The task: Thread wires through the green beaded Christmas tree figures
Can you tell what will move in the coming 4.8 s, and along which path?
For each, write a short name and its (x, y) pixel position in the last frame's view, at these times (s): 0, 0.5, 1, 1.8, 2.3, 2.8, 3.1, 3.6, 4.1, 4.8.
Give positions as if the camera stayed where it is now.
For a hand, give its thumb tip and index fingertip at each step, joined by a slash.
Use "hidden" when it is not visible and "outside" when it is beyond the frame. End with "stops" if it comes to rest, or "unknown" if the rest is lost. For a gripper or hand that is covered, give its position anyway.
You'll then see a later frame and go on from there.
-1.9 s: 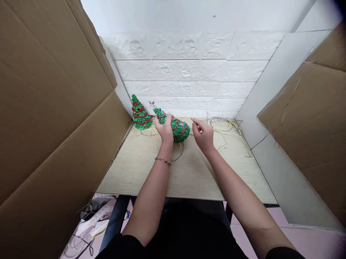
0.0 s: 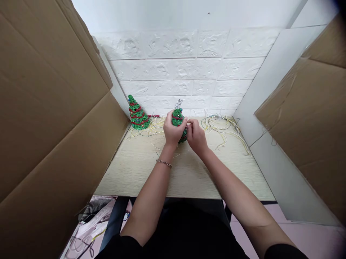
left hand: (186, 118)/(179, 112) (179, 115)/(172, 112) (176, 114)/(170, 112) (185, 118)/(179, 114) (185, 118)/(180, 114) (186, 118)/(180, 115) (182, 116)/(176, 114) (181, 116)/(176, 115) (186, 118)/(180, 116) (180, 115)/(175, 114)

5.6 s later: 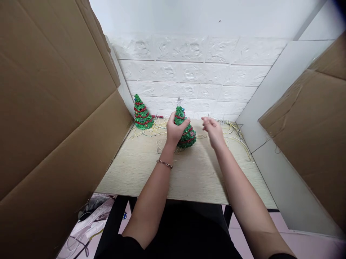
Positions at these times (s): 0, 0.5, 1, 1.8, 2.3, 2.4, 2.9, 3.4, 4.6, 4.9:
thin yellow wire: hidden (220, 148) (220, 148) (208, 142) (211, 132) (212, 129) (203, 145) (205, 149) (199, 155) (200, 153)
left hand: (190, 118)/(184, 117) (175, 113)/(171, 112) (175, 112)/(170, 113) (175, 113)/(171, 114) (176, 113)/(172, 113) (177, 114)/(173, 113) (187, 117)/(183, 116) (180, 113)/(179, 112) (166, 112)/(165, 115) (165, 113)/(164, 115)
right hand: (204, 118)/(202, 119) (218, 133)/(217, 132) (220, 123)/(219, 125) (208, 138)/(211, 139) unknown

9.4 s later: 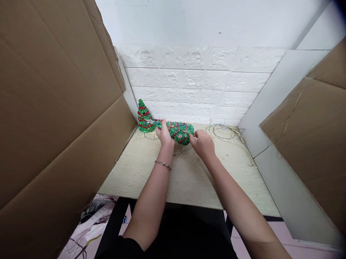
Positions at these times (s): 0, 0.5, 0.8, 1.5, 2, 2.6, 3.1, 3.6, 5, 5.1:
right hand: (190, 135)/(194, 138) (189, 135)/(192, 137) (191, 132)/(192, 134) (187, 136)/(188, 135) (191, 133)/(189, 136) (190, 134)/(190, 134) (191, 133)/(190, 135) (188, 134)/(188, 133) stops

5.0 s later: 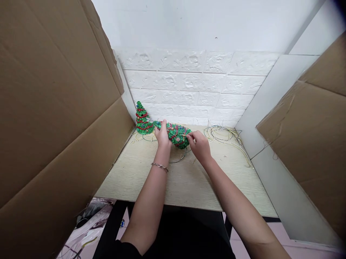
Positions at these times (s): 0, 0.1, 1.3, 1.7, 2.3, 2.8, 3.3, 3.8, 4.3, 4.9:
green beaded Christmas tree with silver star: (175, 134) (176, 134) (180, 133) (180, 133) (182, 132) (174, 130) (175, 129) (179, 132) (184, 135) (184, 136)
thin yellow wire: (195, 158) (196, 158) (201, 157) (201, 157) (201, 157) (201, 157) (201, 157) (196, 160) (192, 163) (192, 165)
thin yellow wire: hidden hidden hidden hidden hidden hidden hidden hidden (215, 140) (200, 131)
left hand: (166, 120)/(164, 124) (167, 119)/(165, 123) (170, 118)/(168, 122) (170, 118)/(168, 122) (168, 117)/(167, 120) (159, 118)/(161, 120) (158, 118)/(161, 119) (164, 117)/(166, 121) (173, 117)/(173, 122) (174, 117)/(176, 120)

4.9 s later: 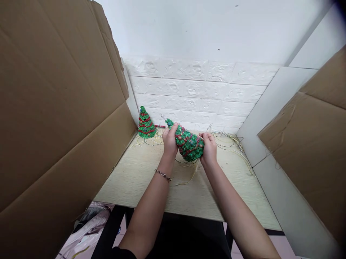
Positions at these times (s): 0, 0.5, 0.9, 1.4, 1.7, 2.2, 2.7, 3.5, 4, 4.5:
green beaded Christmas tree with silver star: (187, 141) (188, 141) (183, 141) (182, 140) (183, 140) (181, 140) (181, 139) (176, 137) (183, 139) (176, 138)
thin yellow wire: (202, 137) (205, 137) (197, 136) (197, 139) (199, 138) (195, 140) (193, 142) (190, 138) (193, 142) (194, 138)
left hand: (177, 122)/(179, 126) (179, 124)/(181, 126) (172, 123)/(175, 128) (170, 123)/(173, 128) (172, 123)/(175, 128) (170, 123)/(173, 127) (172, 123)/(175, 127) (162, 123)/(166, 127) (176, 123)/(176, 126) (164, 122)/(167, 128)
right hand: (205, 132)/(204, 135) (208, 137)/(206, 137) (200, 139)/(196, 137) (199, 140)/(197, 139) (200, 140)/(199, 139) (197, 143)/(196, 141) (194, 144)/(191, 144) (195, 143)/(193, 142) (193, 143)/(192, 143) (197, 141)/(194, 141)

